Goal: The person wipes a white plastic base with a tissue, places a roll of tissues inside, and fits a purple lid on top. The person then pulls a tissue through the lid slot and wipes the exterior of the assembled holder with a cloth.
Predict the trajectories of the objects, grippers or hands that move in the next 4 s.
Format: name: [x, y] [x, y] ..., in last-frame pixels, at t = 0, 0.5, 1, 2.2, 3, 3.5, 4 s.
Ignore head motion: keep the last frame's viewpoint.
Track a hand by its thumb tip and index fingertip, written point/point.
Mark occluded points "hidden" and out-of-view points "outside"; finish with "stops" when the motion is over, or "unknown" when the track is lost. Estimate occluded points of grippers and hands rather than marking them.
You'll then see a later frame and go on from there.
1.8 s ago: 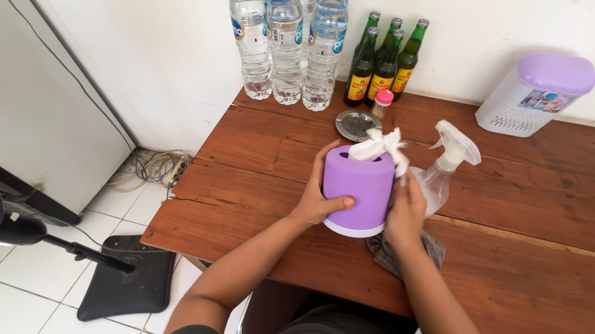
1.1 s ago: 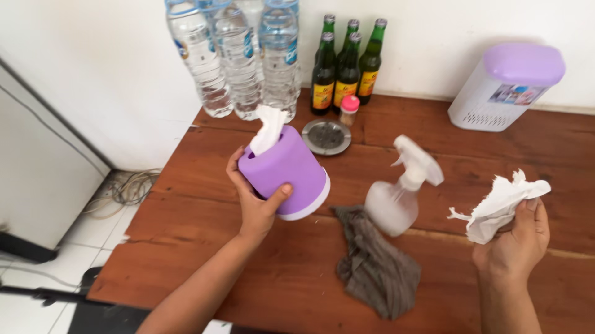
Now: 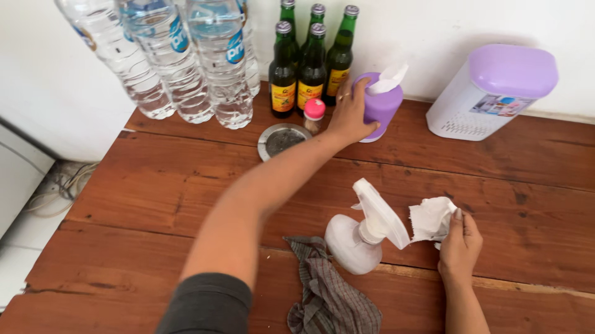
white tissue sheet: [432, 219] [435, 218] [435, 218] [428, 218] [426, 217] [455, 200] [515, 104]
small crumpled tissue scrap: hidden [271, 199] [276, 200] [273, 257] [278, 246] [281, 239] [272, 246]
left hand: [385, 122]/[372, 70] [289, 188]/[283, 177] [277, 204]/[280, 199] [274, 262]/[277, 254] outside/[292, 327] [287, 241]/[287, 235] [276, 247]/[277, 246]
right hand: [458, 212]/[446, 211] [455, 210]/[445, 212] [454, 212]/[445, 212] [451, 212]/[445, 212] [448, 210]/[444, 211] [465, 172]/[476, 191] [485, 84]/[563, 74]

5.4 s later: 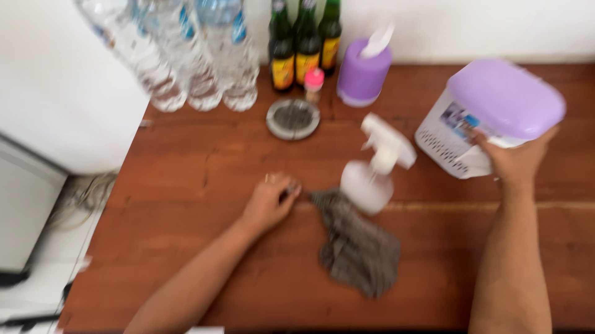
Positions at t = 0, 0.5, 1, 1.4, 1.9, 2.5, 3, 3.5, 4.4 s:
white tissue sheet: [502, 144] outside [328, 332] [407, 279] [309, 298] [331, 273] [327, 267] [231, 272] [263, 238]
white container with purple lid: [487, 119] [512, 268] [291, 276] [307, 253] [305, 252] [326, 235] [323, 236] [322, 241] [312, 249]
small crumpled tissue scrap: [291, 189] [268, 198] stops
left hand: [296, 191]/[296, 187] [289, 182]/[278, 153] outside/[242, 263] [301, 321]/[257, 245] [304, 323]/[243, 216] [298, 290]/[267, 228] [306, 296]/[249, 224] [306, 306]/[267, 230] [308, 312]/[252, 219]
right hand: [469, 129]/[538, 103] [454, 325]/[499, 252] [309, 326]/[322, 237] [385, 274]/[388, 255] [293, 316]/[296, 252] [249, 296]/[232, 257] [253, 304]/[232, 259] [251, 296]/[213, 274] [283, 256]/[240, 224]

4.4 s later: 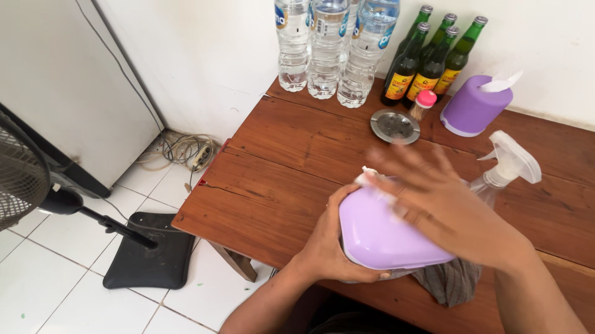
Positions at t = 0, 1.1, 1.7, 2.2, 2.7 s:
white tissue sheet: [379, 190] [407, 234] [351, 234] [398, 205] hidden
white container with purple lid: [394, 230] [389, 227] [386, 224] [364, 220] [370, 208]
left hand: [382, 276]/[356, 183] [381, 274]/[354, 191] [370, 266]/[348, 190] [357, 252]/[343, 181] [359, 194]/[352, 158]
right hand: [393, 210]/[363, 174] [400, 263]/[389, 221] [365, 246]/[345, 211] [388, 219]/[389, 205] [375, 213]/[369, 175]

